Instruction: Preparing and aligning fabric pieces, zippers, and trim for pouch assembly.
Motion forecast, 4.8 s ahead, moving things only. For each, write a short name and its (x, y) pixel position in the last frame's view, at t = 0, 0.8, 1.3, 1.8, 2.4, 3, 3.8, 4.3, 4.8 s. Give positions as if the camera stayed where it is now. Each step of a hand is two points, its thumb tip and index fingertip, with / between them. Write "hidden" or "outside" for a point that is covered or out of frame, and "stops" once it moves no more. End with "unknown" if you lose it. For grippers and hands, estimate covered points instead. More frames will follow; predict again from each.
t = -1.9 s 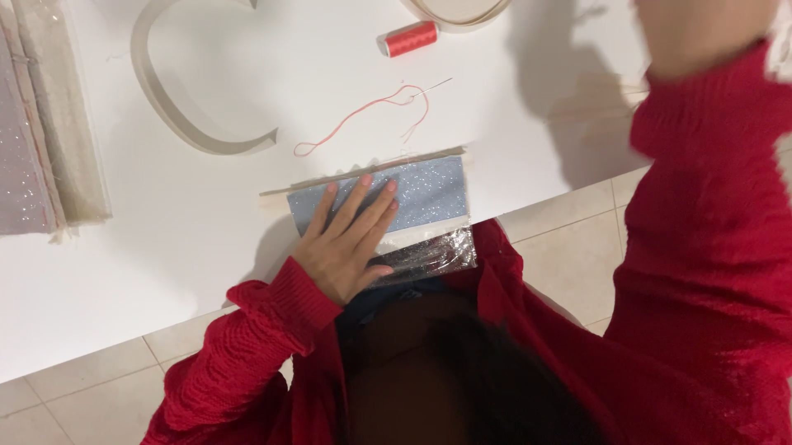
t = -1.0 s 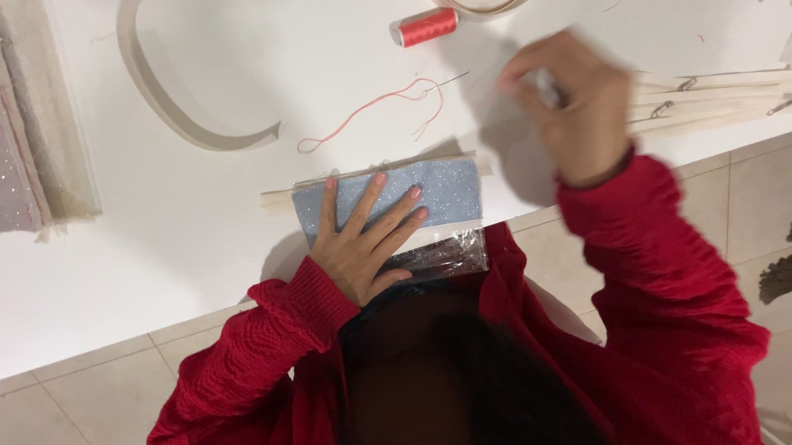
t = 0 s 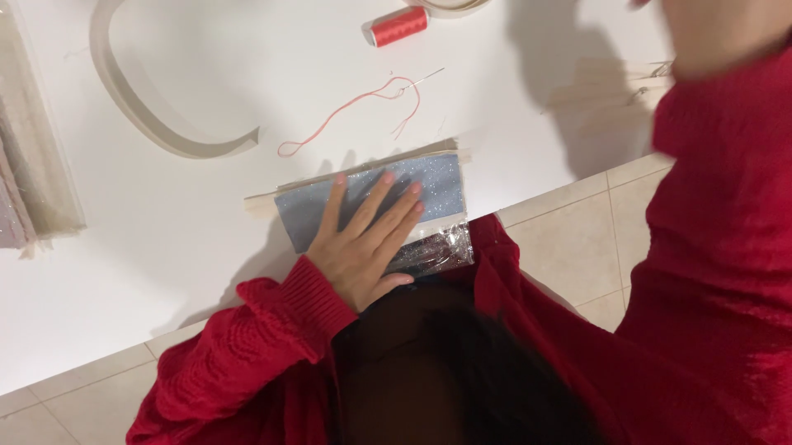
blue glitter fabric and clear vinyl pouch: (376, 221) (376, 221) (376, 221) (376, 221) (393, 228) (396, 229) (391, 224) (396, 244) (399, 244)
cream zipper: (356, 171) (360, 188) (475, 128) (409, 79) (335, 24) stops
dark blue thread snips: hidden (503, 176) (663, 143) (555, 167) (481, 184) (517, 217) (656, 69) hidden hidden
left hand: (414, 276)/(419, 202) (456, 201)/(472, 189) (398, 200)/(365, 119) (366, 29)/outside (413, 194)/(427, 158) (457, 196)/(440, 209) (438, 193)/(436, 208) (448, 193)/(444, 211) (397, 206)/(408, 171)
right hand: (577, 26)/(584, 8) (472, 190)/(460, 192) (569, 137)/(581, 128) unknown

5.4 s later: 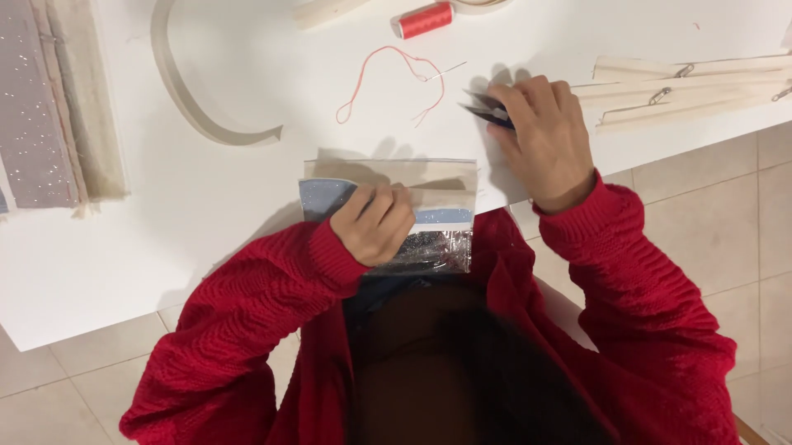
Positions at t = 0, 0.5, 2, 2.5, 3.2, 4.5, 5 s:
blue glitter fabric and clear vinyl pouch: (390, 220) (394, 234) (408, 246) (408, 245) (439, 232) (430, 367) (471, 308)
dark blue thread snips: (497, 115) (516, 124) stops
left hand: (395, 188)/(398, 199) (355, 206)/(340, 186) (353, 245)/(346, 235) (334, 218)/(329, 219) (479, 35)/outside (401, 262)/(393, 281) (425, 249)/(430, 264)
right hand: (494, 126)/(495, 95) (446, 185)/(448, 167) (460, 205)/(455, 208) (456, 203)/(452, 207) (462, 206)/(457, 202) (564, 425)/(504, 421) (475, 275)/(466, 269)

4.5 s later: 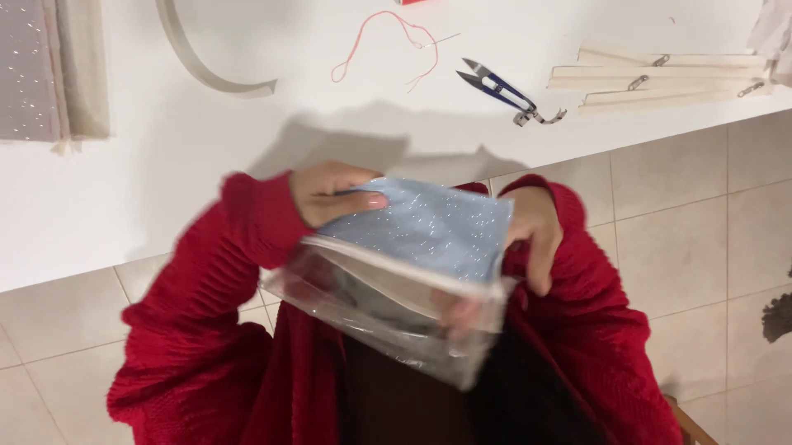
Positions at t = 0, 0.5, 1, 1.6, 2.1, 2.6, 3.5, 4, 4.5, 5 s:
blue glitter fabric and clear vinyl pouch: (402, 274) (446, 241) (453, 177) (368, 226) (365, 203) (357, 181) (378, 197) (375, 188) (383, 188) (364, 191)
cream zipper: outside outside outside outside outside (489, 3) (655, 22) stops
left hand: (381, 194)/(372, 217) (405, 195)/(409, 211) (394, 246)/(403, 192) (302, 234)/(251, 266) (321, 210)/(320, 208) (355, 242)/(373, 226) (384, 228)/(398, 211) (338, 247)/(343, 206) (379, 236)/(350, 183) (327, 200)/(288, 179)
right hand: (531, 333)/(474, 332) (452, 227)/(443, 222) (529, 115)/(513, 54) (457, 291)/(390, 288) outside unknown

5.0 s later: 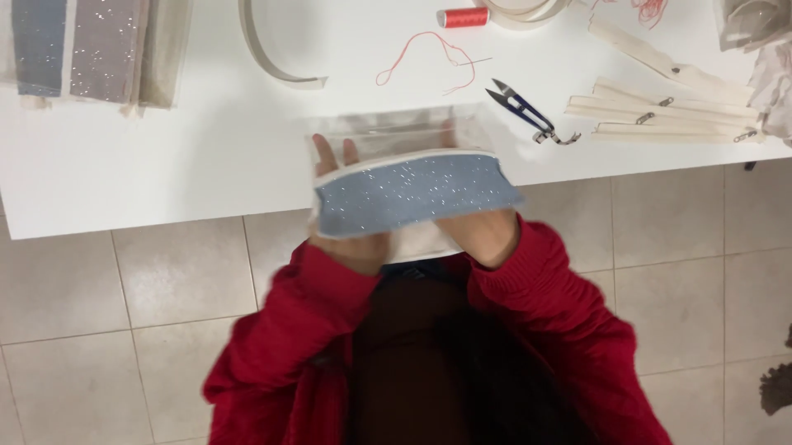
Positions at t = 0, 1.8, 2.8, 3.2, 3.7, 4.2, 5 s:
blue glitter fabric and clear vinyl pouch: (411, 176) (355, 256) (410, 185) (424, 179) (428, 174) (431, 177) (433, 221)
curved cream trim strip: (251, 37) (568, 265) (417, 175) (444, 197) (444, 194) (452, 204) (424, 229)
left hand: (377, 178)/(351, 151) (377, 238)/(381, 230) (392, 187)/(413, 189) (371, 206)/(395, 213) (366, 199)/(372, 190) (438, 199)/(441, 203) (397, 217)/(405, 218)
right hand: (410, 172)/(419, 157) (601, 299)/(602, 285) (415, 183)/(416, 171) (487, 195)/(482, 178) (476, 195)/(475, 192) (465, 211)/(455, 197) (448, 222)/(448, 218)

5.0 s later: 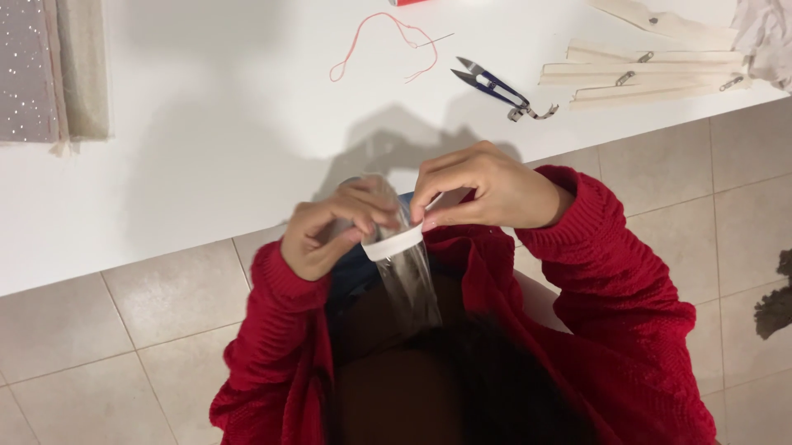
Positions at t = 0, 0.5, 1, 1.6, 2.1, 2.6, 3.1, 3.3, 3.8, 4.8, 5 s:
blue glitter fabric and clear vinyl pouch: (396, 253) (400, 266) (400, 259) (382, 257) (291, 153) (246, 132) (246, 132) (246, 132) (288, 129) (461, 231) (430, 256)
curved cream trim strip: (396, 244) (388, 218) (374, 195) (356, 184) (132, 53) (185, 106) (352, 246) (396, 262) (437, 190) (438, 222) (440, 215)
left hand: (365, 233)/(375, 230) (354, 252)/(354, 248) (316, 232)/(319, 231) (299, 231)/(302, 226) (200, 70)/(208, 60) (281, 139)/(285, 145) (295, 229)/(314, 230) (374, 242)/(369, 250) (378, 188)/(362, 191) (388, 207)/(410, 188) (391, 213)/(413, 197)
right hand: (422, 225)/(421, 222) (428, 192)/(423, 184) (441, 169)/(439, 167) (431, 186)/(423, 176) (343, 79)/(335, 59) (384, 134)/(352, 120) (407, 273)/(397, 255) (387, 280)/(376, 262) (455, 198)/(424, 196) (438, 233)/(448, 228) (439, 216)/(452, 217)

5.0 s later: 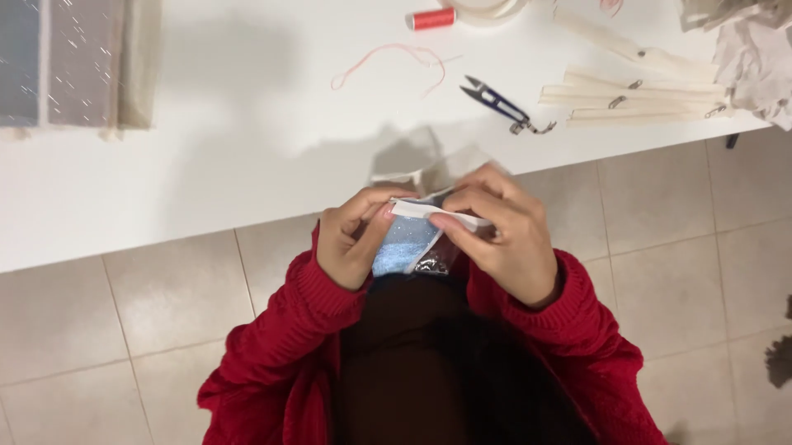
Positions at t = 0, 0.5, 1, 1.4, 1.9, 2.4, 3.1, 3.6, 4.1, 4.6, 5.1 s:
blue glitter fabric and clear vinyl pouch: (421, 232) (407, 225) (410, 216) (417, 210) (415, 212) (416, 215) (426, 228) (431, 227) (430, 241) (442, 253) (459, 274)
curved cream trim strip: (436, 214) (421, 222) (426, 228) (435, 229) (435, 226) (438, 239) (443, 252) (430, 258) (447, 254) (437, 280) (434, 298)
left hand: (392, 210)/(412, 198) (394, 232)/(402, 218) (384, 227)/(388, 223) (369, 230)/(376, 228) (365, 233)/(370, 231) (361, 236)/(369, 234) (367, 235)/(375, 237) (447, 256)/(427, 247) (417, 271)/(418, 271) (418, 290)/(415, 293) (400, 302)/(405, 295)
right hand: (435, 213)/(445, 215) (419, 221)/(425, 225) (456, 230)/(459, 226) (483, 223)/(474, 210) (481, 222)/(478, 211) (498, 228)/(492, 215) (484, 234)/(472, 236) (442, 250)/(440, 244) (481, 240)/(456, 228) (453, 244)/(433, 256) (459, 249)/(448, 260)

